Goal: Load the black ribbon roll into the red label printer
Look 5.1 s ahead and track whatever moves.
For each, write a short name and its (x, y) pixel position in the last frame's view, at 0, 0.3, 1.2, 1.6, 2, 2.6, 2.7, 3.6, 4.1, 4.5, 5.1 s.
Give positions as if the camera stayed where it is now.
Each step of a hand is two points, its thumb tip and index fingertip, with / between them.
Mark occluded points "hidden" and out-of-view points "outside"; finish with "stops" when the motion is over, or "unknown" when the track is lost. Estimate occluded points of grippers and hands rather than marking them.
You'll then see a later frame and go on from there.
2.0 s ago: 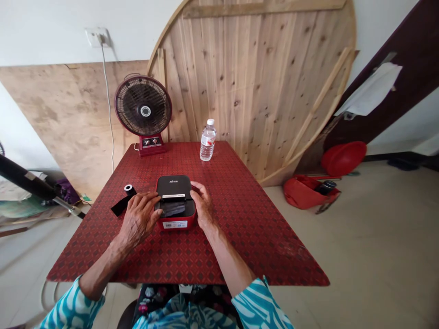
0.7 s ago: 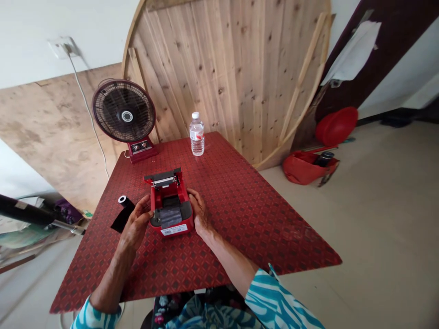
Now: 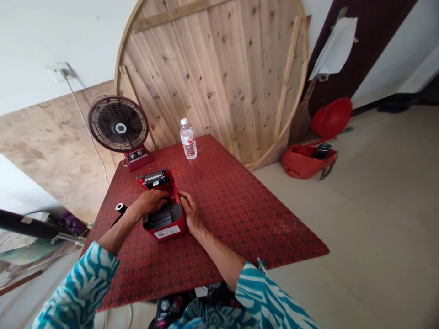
black ribbon roll with white core: (121, 209) (121, 209) (121, 209) (122, 213) (122, 210) (162, 205) (161, 204) (162, 206) (164, 217) stops
black ribbon roll with white core: (162, 206) (163, 206) (139, 198) stops
left hand: (166, 203)/(171, 202) (167, 207)/(170, 201) (141, 196)/(140, 190) (122, 216)/(122, 206) (125, 212)/(127, 203) (163, 205)/(168, 200) (163, 204)/(169, 200) (163, 227)/(167, 224) (164, 235)/(167, 227) (151, 223)/(150, 210) (142, 215)/(143, 207)
right hand: (182, 198)/(178, 193) (182, 198)/(177, 193) (182, 198)/(179, 194) (182, 198)/(179, 194) (182, 198)/(179, 194) (182, 198)/(178, 194) (182, 198)/(178, 194) (181, 190)/(178, 185) (174, 185)/(172, 188) (177, 197)/(176, 188) (183, 197)/(179, 193)

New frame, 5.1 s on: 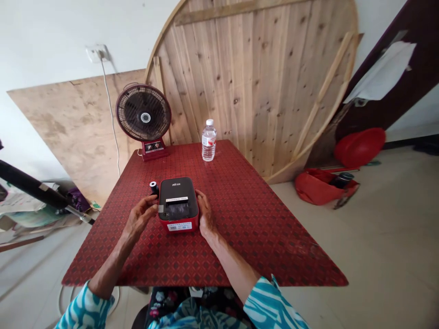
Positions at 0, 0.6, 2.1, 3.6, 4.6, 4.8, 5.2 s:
black ribbon roll with white core: (178, 210) (178, 210) (177, 192) (142, 193) stops
black ribbon roll with white core: (154, 188) (154, 188) hidden (143, 183) (174, 199) (179, 201) (179, 201)
left hand: (158, 204)/(158, 197) (164, 206)/(163, 196) (172, 197)/(176, 189) (144, 181)/(140, 177) (181, 196)/(183, 194) (177, 212)/(177, 202) (174, 209)/(176, 208)

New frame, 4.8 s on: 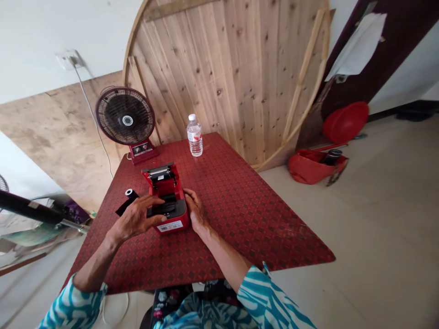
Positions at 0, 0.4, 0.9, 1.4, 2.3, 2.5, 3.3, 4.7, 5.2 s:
black ribbon roll with white core: (167, 202) (167, 201) (166, 200) (169, 212) (169, 212) (169, 212) (166, 199) (169, 197) (133, 181)
left hand: (164, 213)/(164, 203) (162, 211)/(164, 209) (164, 221)/(167, 222) (161, 221)/(164, 218) (151, 210)/(150, 205) (152, 210)/(151, 203) (158, 196)/(162, 194) (170, 201)/(175, 196) (133, 186)/(134, 179)
right hand: (185, 194)/(182, 190) (185, 195)/(182, 191) (181, 171)/(178, 167) (182, 191)/(181, 189) (187, 196)/(184, 192) stops

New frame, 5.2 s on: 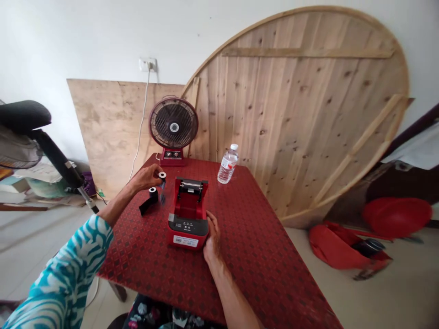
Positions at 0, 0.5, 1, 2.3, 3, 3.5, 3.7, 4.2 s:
black ribbon roll with white core: (154, 195) (154, 195) (152, 197) (184, 216) (187, 212) (186, 221) stops
black ribbon roll with white core: (162, 179) (166, 195) stops
left hand: (161, 184)/(163, 178) (163, 189)/(163, 184) (153, 198)/(153, 194) (187, 221)/(190, 215) (184, 232)/(186, 234) (175, 222)/(179, 212) (173, 222)/(176, 212) (171, 212)/(171, 203)
right hand: (207, 219)/(205, 213) (207, 218)/(205, 213) (207, 218)/(205, 213) (206, 216)/(203, 211) (213, 186)/(207, 182) (205, 210)/(207, 203) (206, 210)/(207, 201) (208, 215)/(204, 210)

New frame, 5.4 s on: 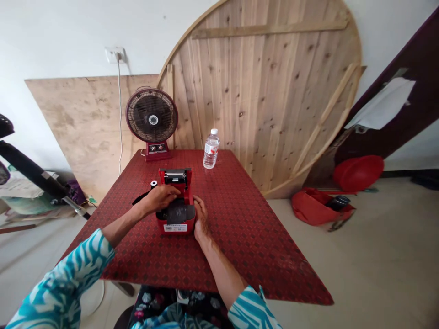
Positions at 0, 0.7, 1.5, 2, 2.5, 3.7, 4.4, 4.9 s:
black ribbon roll with white core: (176, 203) (149, 179) (146, 185) stops
black ribbon roll with white core: (154, 186) (154, 186) (145, 188) (149, 185) (154, 196) (166, 208) (175, 199) (175, 202)
left hand: (173, 197)/(180, 197) (147, 180)/(151, 169) (147, 184)/(154, 179) (151, 182)/(154, 177) (159, 187)/(164, 185) (163, 200)/(177, 198) (174, 202)/(181, 198) (173, 207)/(177, 200)

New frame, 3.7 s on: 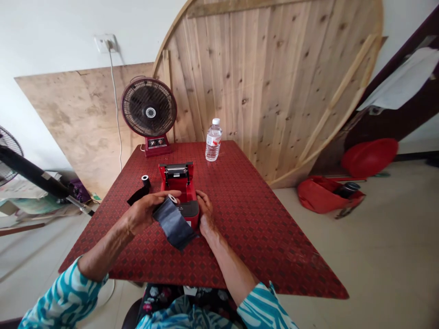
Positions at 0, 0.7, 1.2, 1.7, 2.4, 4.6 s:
red label printer with black lid: (180, 196) (178, 200) (179, 199) (180, 199) (178, 197) (179, 206)
black ribbon roll with white core: (168, 206) (178, 195) (178, 199) (179, 198) (178, 197) (182, 210)
left hand: (164, 198)/(179, 195) (176, 198)/(184, 194) (176, 205)/(179, 197) (173, 206)/(176, 208) (172, 223)/(180, 225) (163, 207)/(165, 191)
right hand: (197, 195)/(194, 191) (196, 195)/(194, 191) (197, 195)/(194, 191) (196, 196)/(195, 192) (199, 177)/(197, 173) unknown

